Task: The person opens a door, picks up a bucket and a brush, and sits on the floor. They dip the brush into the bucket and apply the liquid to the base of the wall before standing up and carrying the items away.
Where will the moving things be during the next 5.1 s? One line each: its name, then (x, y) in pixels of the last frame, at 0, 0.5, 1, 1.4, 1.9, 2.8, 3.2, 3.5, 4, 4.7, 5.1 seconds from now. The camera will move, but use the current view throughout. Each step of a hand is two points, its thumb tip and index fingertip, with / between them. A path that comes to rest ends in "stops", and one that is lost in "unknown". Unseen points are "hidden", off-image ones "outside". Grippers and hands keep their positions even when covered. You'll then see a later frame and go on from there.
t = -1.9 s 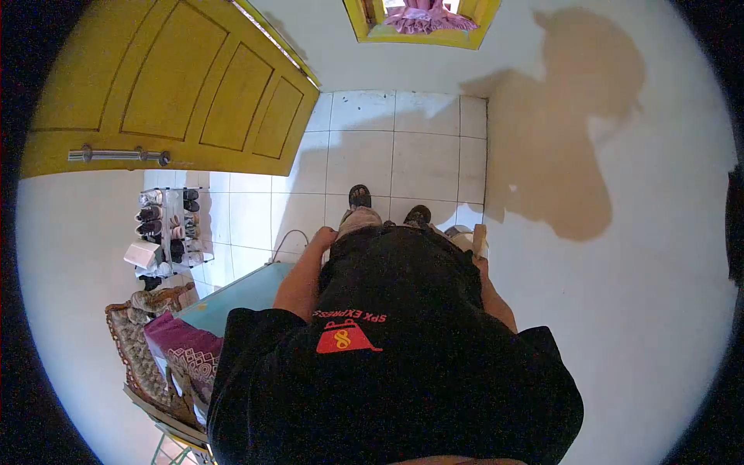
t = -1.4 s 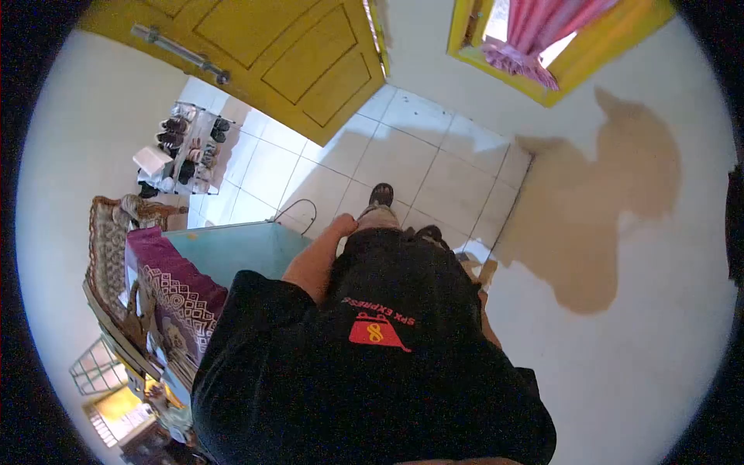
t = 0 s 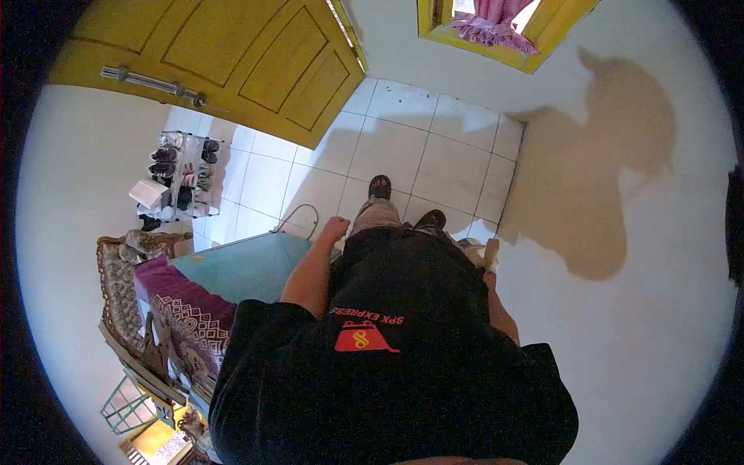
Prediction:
yellow door leaf with metal handle: (232, 64) (252, 70) (255, 49) (239, 26) outside (363, 57) stops
black-labelled paint bucket: (472, 252) (474, 243) (437, 226) (397, 196) (373, 146) (292, 80) (257, 75) (237, 71) (208, 61) (173, 72) (163, 84)
paintbrush with red-tipped handle: (491, 256) (493, 246) (464, 224) (427, 195) (398, 132) (303, 61) (264, 57) (244, 57) (212, 52) (174, 67) (163, 76)
left hand: (348, 222)/(344, 226) (229, 99)/(201, 101) (205, 70)/(183, 67) (176, 66)/(166, 70) (167, 39)/(162, 43) (201, 109)/(199, 105) (182, 147)/(185, 151) (175, 117)/(178, 121) (162, 123)/(165, 126) (150, 136)/(154, 139) (140, 137)/(142, 141)
right hand: (478, 268)/(480, 264) (480, 257)/(483, 255) (445, 236)/(445, 239) (409, 195)/(405, 201) (383, 146)/(381, 152) (293, 80)/(298, 82) (257, 76)/(260, 76) (242, 72)/(242, 72) (207, 58)/(210, 59) (173, 67)/(176, 68) (162, 78)/(166, 76)

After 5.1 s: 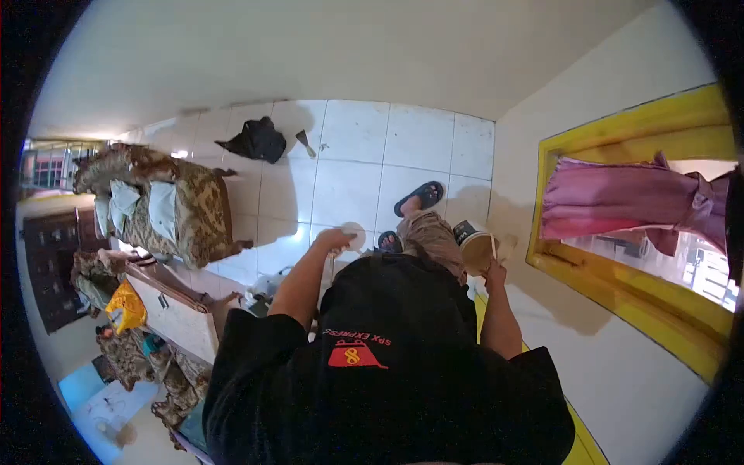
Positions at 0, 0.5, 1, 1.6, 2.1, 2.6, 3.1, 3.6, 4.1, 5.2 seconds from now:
black-labelled paint bucket: (474, 248) (483, 206) (483, 190) (455, 170) (452, 175) (448, 162) (433, 159) stops
paintbrush with red-tipped handle: (493, 250) (507, 199) (505, 194) (480, 186) (462, 187) (464, 168) (452, 161) (447, 166) (451, 178) hidden
left hand: (351, 237)/(344, 247) (370, 170)/(359, 175) (380, 109)/(362, 109) (375, 103)/(367, 97) (464, 137)/(459, 135) (442, 148)/(442, 147) (434, 150)/(440, 153) (440, 155)/(447, 158) (444, 141)/(446, 140) unknown
right hand: (486, 261)/(488, 265) (489, 208)/(490, 210) (491, 193)/(492, 202) (468, 179)/(459, 183) (454, 178)/(451, 183) (455, 162)/(452, 168) (443, 155)/(440, 159) (439, 161)/(438, 161) (444, 180)/(443, 182) unknown

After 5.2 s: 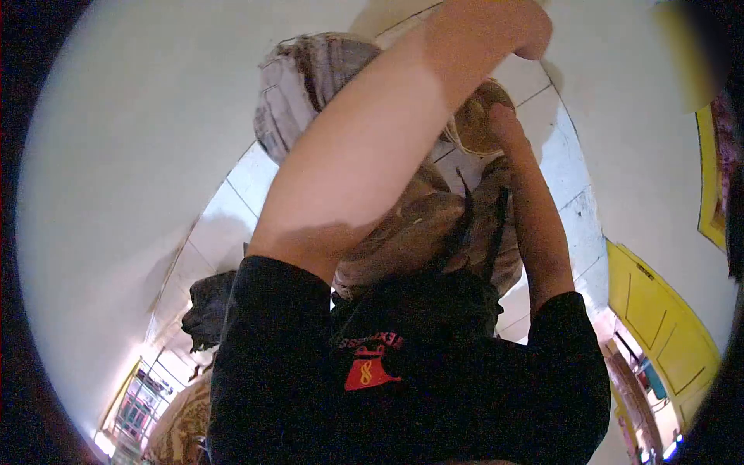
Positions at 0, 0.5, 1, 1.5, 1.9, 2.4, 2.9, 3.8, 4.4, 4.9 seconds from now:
paintbrush with red-tipped handle: hidden hidden hidden hidden (484, 119) (485, 134) (496, 137) stops

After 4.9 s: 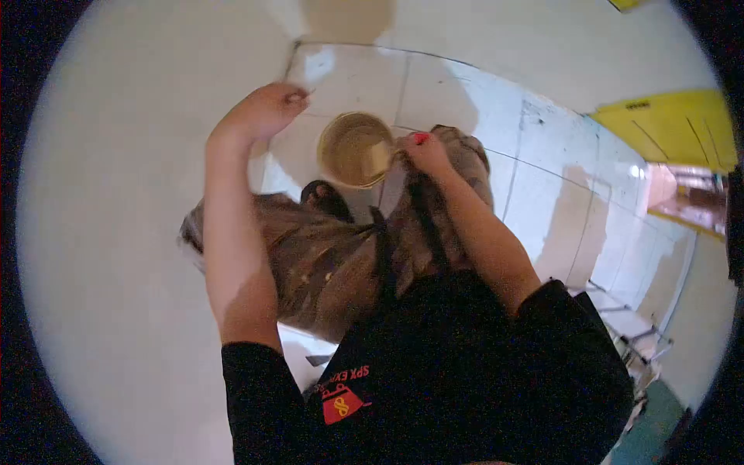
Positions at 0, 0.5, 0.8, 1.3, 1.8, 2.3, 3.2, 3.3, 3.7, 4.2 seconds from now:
paintbrush with red-tipped handle: (387, 153) (391, 153) (393, 154) (393, 151) (462, 121) (570, 141) (567, 122) (582, 125) (537, 106) (498, 86)
left hand: (303, 100)/(298, 94) (239, 149)/(242, 137) (227, 163)/(226, 146) (235, 161)/(229, 147) (245, 154)/(240, 144) (289, 100)/(282, 105) (310, 79)/(299, 88) (308, 79)/(297, 89) (295, 80)/(290, 88) (248, 117)/(250, 119)
right hand: (404, 140)/(408, 147) (401, 142)/(408, 149) (407, 139)/(412, 149) (403, 139)/(411, 148) (493, 127)/(484, 125) (573, 157)/(569, 150) (564, 130)/(565, 129) (576, 132)/(577, 131) (538, 116)/(538, 115) (502, 98)/(504, 94)

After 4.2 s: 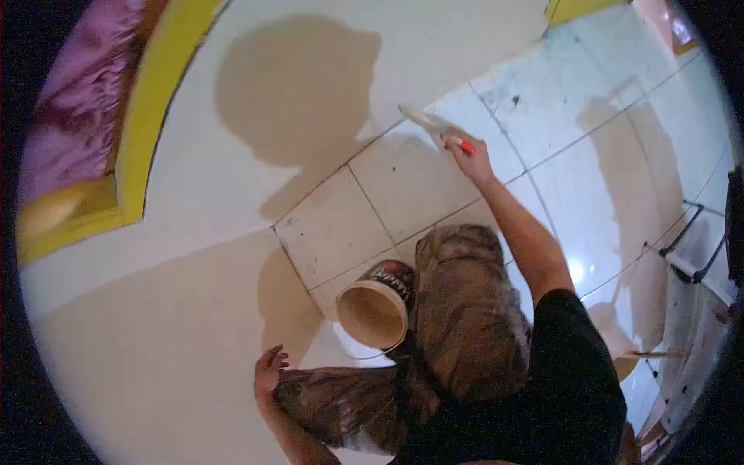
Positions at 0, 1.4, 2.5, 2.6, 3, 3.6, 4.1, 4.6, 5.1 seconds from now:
paintbrush with red-tipped handle: (435, 128) (508, 84) (450, 179) (430, 210) (340, 304) (336, 237) (367, 182) (408, 150) (453, 102)
left hand: (276, 353)/(280, 347) (275, 336)/(279, 333) (307, 348)/(309, 330) (343, 373)/(341, 345) (391, 385)/(360, 321) (382, 255)/(385, 238) (399, 222)/(389, 203) (416, 231)/(411, 213) (328, 237)/(326, 236)
right hand: (450, 138)/(449, 128) (507, 103)/(509, 95) (486, 197)/(471, 184) (477, 233)/(458, 215) (410, 314)/(390, 290) (383, 275)/(375, 247) (387, 191)/(386, 196) (415, 165)/(421, 171) (458, 110)/(468, 111)

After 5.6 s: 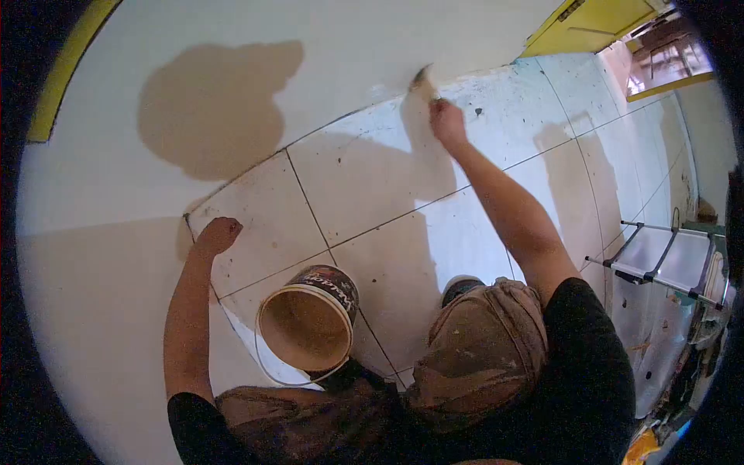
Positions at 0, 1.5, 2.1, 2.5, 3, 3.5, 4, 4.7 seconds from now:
paintbrush with red-tipped handle: (428, 91) (500, 85) (418, 94) (481, 79) (420, 92) (393, 107) (452, 96) (470, 103)
left hand: (239, 228)/(236, 228) (223, 230)/(217, 231) (214, 232)/(211, 233) (212, 230)/(210, 231) (215, 230)/(212, 231) (216, 229)/(211, 232) (210, 244)/(206, 245) (261, 300)/(258, 307)
right hand: (432, 104)/(435, 108) (496, 97)/(497, 102) (432, 110)/(432, 107) (486, 96)/(487, 99) (433, 108)/(433, 105) (406, 123)/(409, 125) (455, 112)/(460, 115) (470, 115)/(475, 129)

